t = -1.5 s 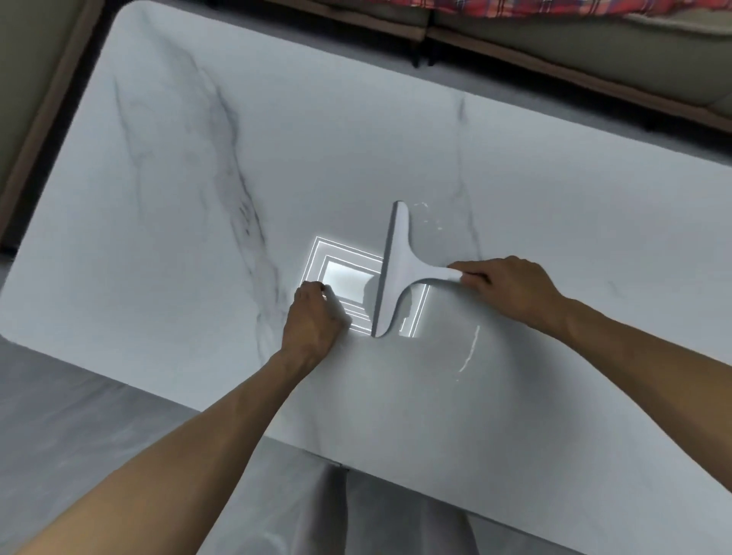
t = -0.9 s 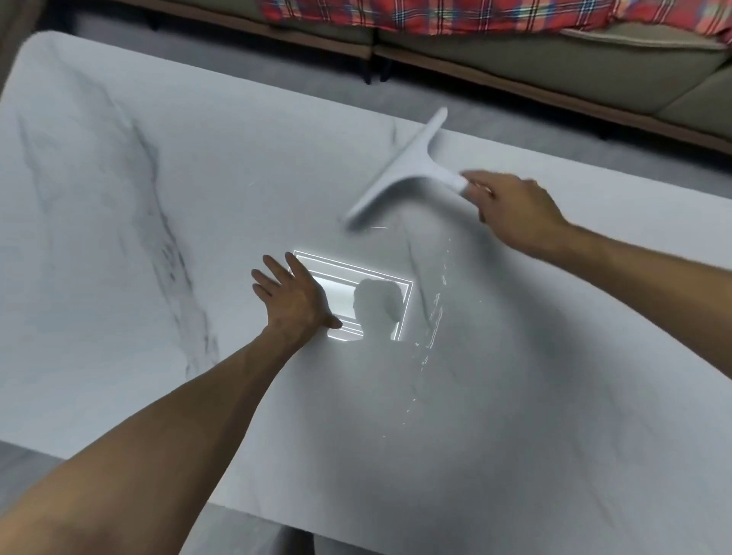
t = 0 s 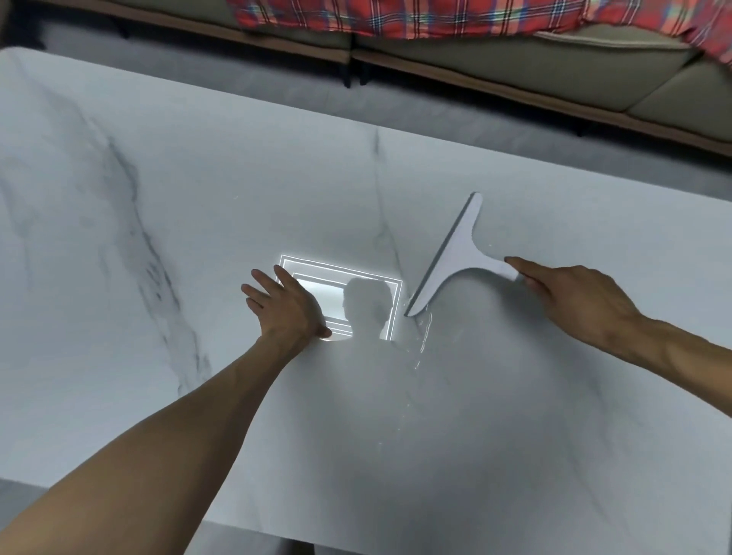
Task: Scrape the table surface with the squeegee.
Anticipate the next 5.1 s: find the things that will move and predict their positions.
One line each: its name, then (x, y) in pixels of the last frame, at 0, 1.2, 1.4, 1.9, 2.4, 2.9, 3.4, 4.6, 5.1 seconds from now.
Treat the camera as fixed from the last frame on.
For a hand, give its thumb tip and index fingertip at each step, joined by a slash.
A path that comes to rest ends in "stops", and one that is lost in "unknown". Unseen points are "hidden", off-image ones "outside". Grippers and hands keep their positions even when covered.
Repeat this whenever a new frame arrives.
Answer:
white squeegee: (462, 254) (276, 189) (362, 200) (459, 142) (525, 239) (546, 184) (559, 258) (566, 190) (549, 325)
left hand: (331, 323)/(273, 268) (283, 307)/(197, 265) (284, 309)/(199, 268) (387, 314)/(341, 244) (384, 312)/(346, 243) (381, 348)/(344, 280) (362, 340)/(338, 294) (370, 361)/(346, 343) (349, 364)/(350, 359)
right hand: (531, 272)/(509, 253) (349, 205)/(319, 190) (441, 220)/(411, 207) (492, 171)/(484, 164) (573, 285)/(559, 264) (564, 216)/(554, 217) (583, 281)/(573, 269) (577, 227)/(566, 228) (583, 364)/(572, 347)

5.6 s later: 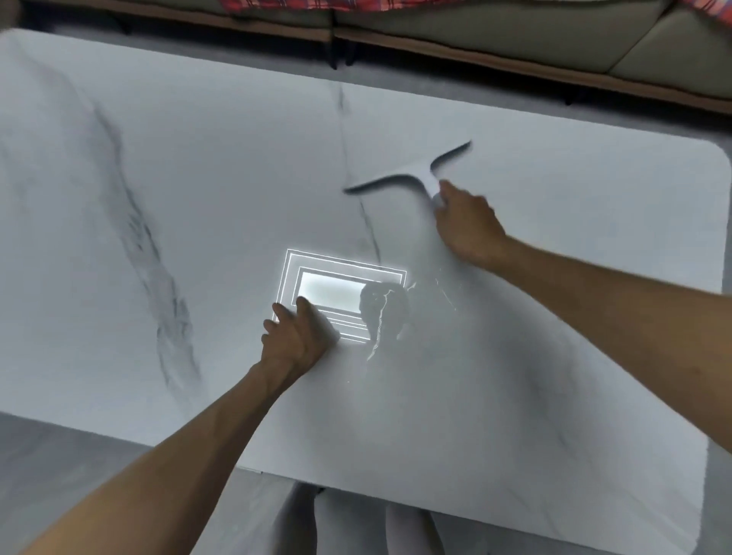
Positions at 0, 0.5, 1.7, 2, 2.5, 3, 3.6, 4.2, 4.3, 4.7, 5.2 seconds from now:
white squeegee: (420, 172) (452, 309) (363, 422) (432, 401) (524, 383) (313, 487) (404, 480) (298, 455) (348, 453) (513, 467) (547, 490)
left hand: (313, 334)/(298, 300) (301, 349)/(301, 329) (294, 449)/(291, 407) (335, 442)/(331, 402) (358, 427)/(351, 396) (272, 452)/(272, 465) (258, 457)/(258, 444) (267, 456)/(257, 443) (298, 458)/(289, 445) (436, 498)/(417, 452) (442, 494)/(414, 444)
right hand: (448, 218)/(442, 203) (503, 355)/(490, 322) (423, 422)/(402, 403) (503, 408)/(476, 391) (603, 397)/(575, 374) (371, 482)/(350, 466) (459, 484)/(435, 466) (363, 459)/(347, 440) (409, 461)/(391, 441) (592, 481)/(563, 461) (617, 491)/(584, 470)

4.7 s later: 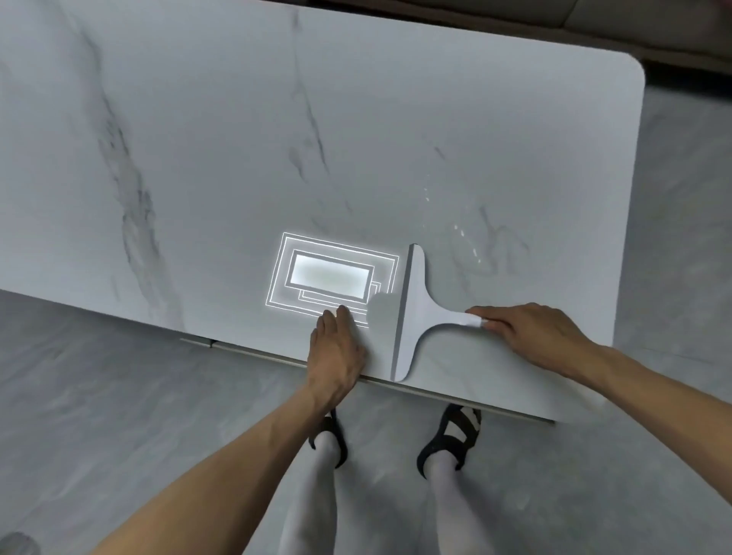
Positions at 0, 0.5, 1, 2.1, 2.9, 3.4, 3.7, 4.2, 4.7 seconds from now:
white squeegee: (422, 314) (446, 325) (464, 353) (470, 291) (311, 363) (365, 242) (478, 194) (446, 35) (465, 103)
left hand: (355, 345)/(343, 310) (365, 350)/(345, 313) (376, 346)/(350, 308) (370, 325)/(356, 307) (260, 315)/(245, 302) (294, 261)/(292, 248) (361, 224)/(351, 209) (396, 227)/(345, 177) (398, 225)/(349, 173)
right hand: (485, 315)/(466, 307) (503, 318)/(481, 309) (521, 340)/(501, 334) (532, 275)/(511, 272) (347, 332)/(335, 331) (417, 226)/(403, 226) (546, 180)/(529, 181) (476, 50)/(467, 65) (522, 132)/(508, 114)

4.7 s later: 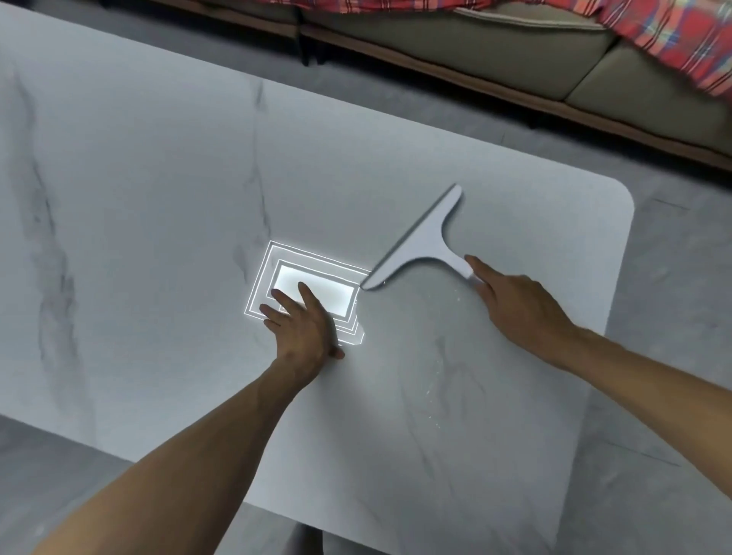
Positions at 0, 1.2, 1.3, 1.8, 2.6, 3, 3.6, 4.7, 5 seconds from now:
white squeegee: (428, 239) (547, 272) (577, 208) (570, 265) (598, 286) (643, 209) (562, 318) (570, 332) (585, 191)
left hand: (347, 350)/(298, 286) (389, 335)/(354, 264) (388, 335)/(355, 263) (412, 354)/(388, 274) (413, 354)/(387, 275) (412, 352)/(389, 274) (410, 353)/(388, 275) (390, 382)/(364, 309) (386, 374)/(365, 308)
right hand: (486, 287)/(474, 258) (592, 301)/(585, 267) (601, 247)/(596, 217) (593, 321)/(596, 284) (598, 324)/(590, 316) (650, 250)/(635, 232) (583, 353)/(574, 311) (634, 374)/(615, 334) (588, 222)/(585, 203)

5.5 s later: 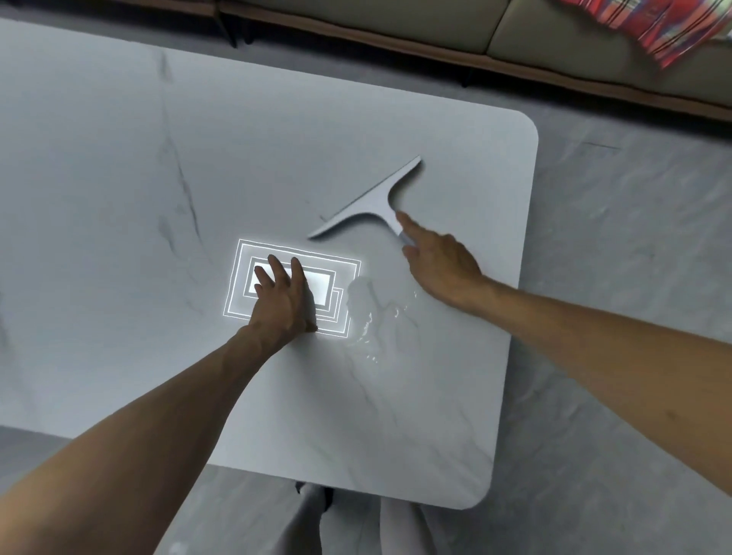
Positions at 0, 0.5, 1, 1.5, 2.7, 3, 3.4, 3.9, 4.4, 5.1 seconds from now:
white squeegee: (376, 201) (408, 338) (408, 218) (340, 388) (455, 435) (346, 470) (318, 351) (474, 306) (503, 223) (524, 236)
left hand: (314, 322)/(290, 259) (269, 363)/(267, 325) (275, 409)/(255, 362) (264, 410)/(260, 368) (317, 405)/(314, 391) (272, 400)/(265, 386) (251, 384)/(249, 374) (379, 376)/(349, 310) stops
right hand: (411, 246)/(399, 208) (476, 373)/(449, 340) (419, 231)/(414, 231) (410, 412)/(386, 386) (520, 432)/(493, 409) (405, 443)/(379, 430) (366, 344)/(352, 328) (539, 312)/(521, 292) (521, 276)/(517, 232) (518, 287)/(511, 256)

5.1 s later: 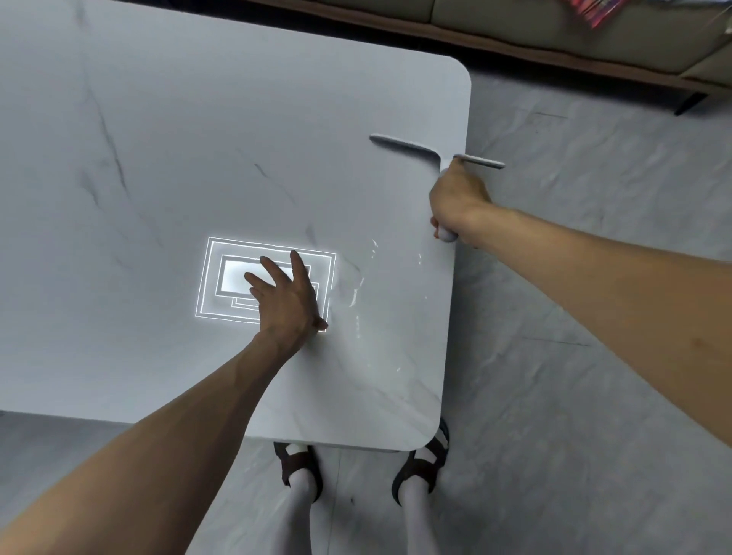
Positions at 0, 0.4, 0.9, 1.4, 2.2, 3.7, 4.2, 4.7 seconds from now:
white squeegee: (445, 155) (417, 265) (361, 220) (405, 286) (343, 338) (299, 438) (469, 368) (412, 417)
left hand: (327, 325)/(290, 255) (305, 319)/(286, 278) (259, 351)/(255, 323) (261, 340)/(255, 315) (276, 356)/(276, 326) (252, 403)/(245, 368) (381, 414)/(354, 383) (325, 412)/(309, 398)
right hand: (442, 206)/(438, 180) (449, 303)/(436, 277) (391, 261)/(378, 230) (472, 294)/(444, 276) (411, 324)/(391, 312) (356, 408)/(335, 397) (526, 338)/(501, 331) (450, 375)/(424, 370)

